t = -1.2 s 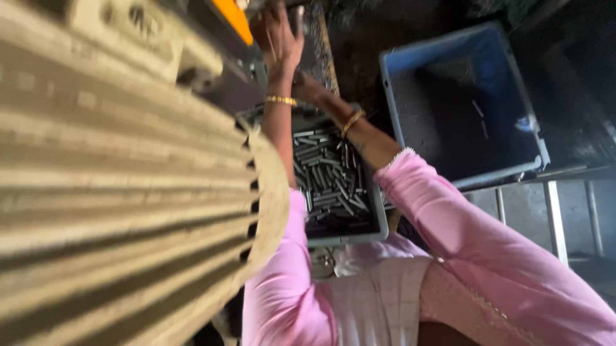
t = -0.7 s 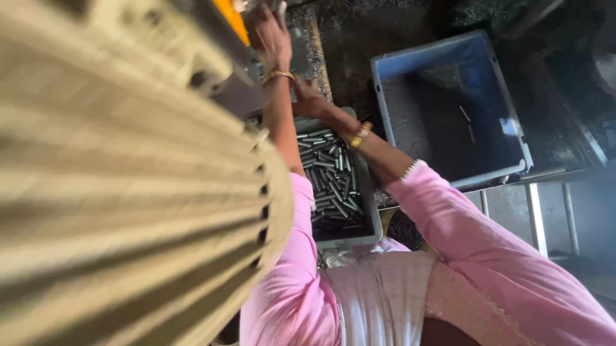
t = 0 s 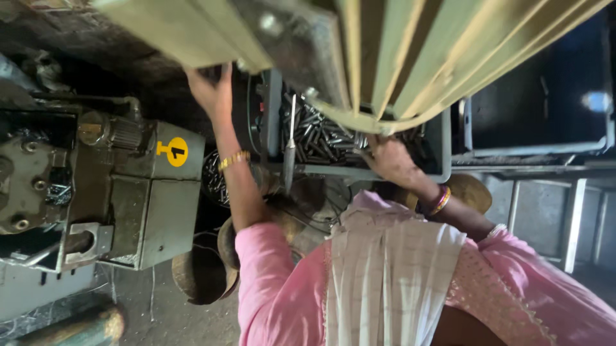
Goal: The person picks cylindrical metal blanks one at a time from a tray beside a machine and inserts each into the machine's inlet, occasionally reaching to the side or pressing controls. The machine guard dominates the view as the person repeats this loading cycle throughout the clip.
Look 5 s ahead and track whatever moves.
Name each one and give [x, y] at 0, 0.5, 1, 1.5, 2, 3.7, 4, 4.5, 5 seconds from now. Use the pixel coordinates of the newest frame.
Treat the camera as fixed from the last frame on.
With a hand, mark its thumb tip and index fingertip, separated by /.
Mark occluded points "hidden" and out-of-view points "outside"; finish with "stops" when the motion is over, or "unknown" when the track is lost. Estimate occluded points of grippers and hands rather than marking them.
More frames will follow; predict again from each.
cylindrical metal blank: hidden hidden hidden hidden hidden [356, 133] outside hidden hidden
left hand: [233, 51]/[185, 39] [229, 7]/outside [348, 161]/[330, 131] [347, 148]/[336, 137] [343, 149]/[336, 144] [363, 132]/[354, 123] outside outside/[427, 12] [339, 144]/[334, 145]
right hand: [357, 155]/[367, 137] [361, 149]/[372, 139] [369, 153]/[379, 152] [368, 155]/[383, 157] [370, 154]/[382, 158] [384, 116]/[389, 113] [380, 26]/[380, 19] outside outside

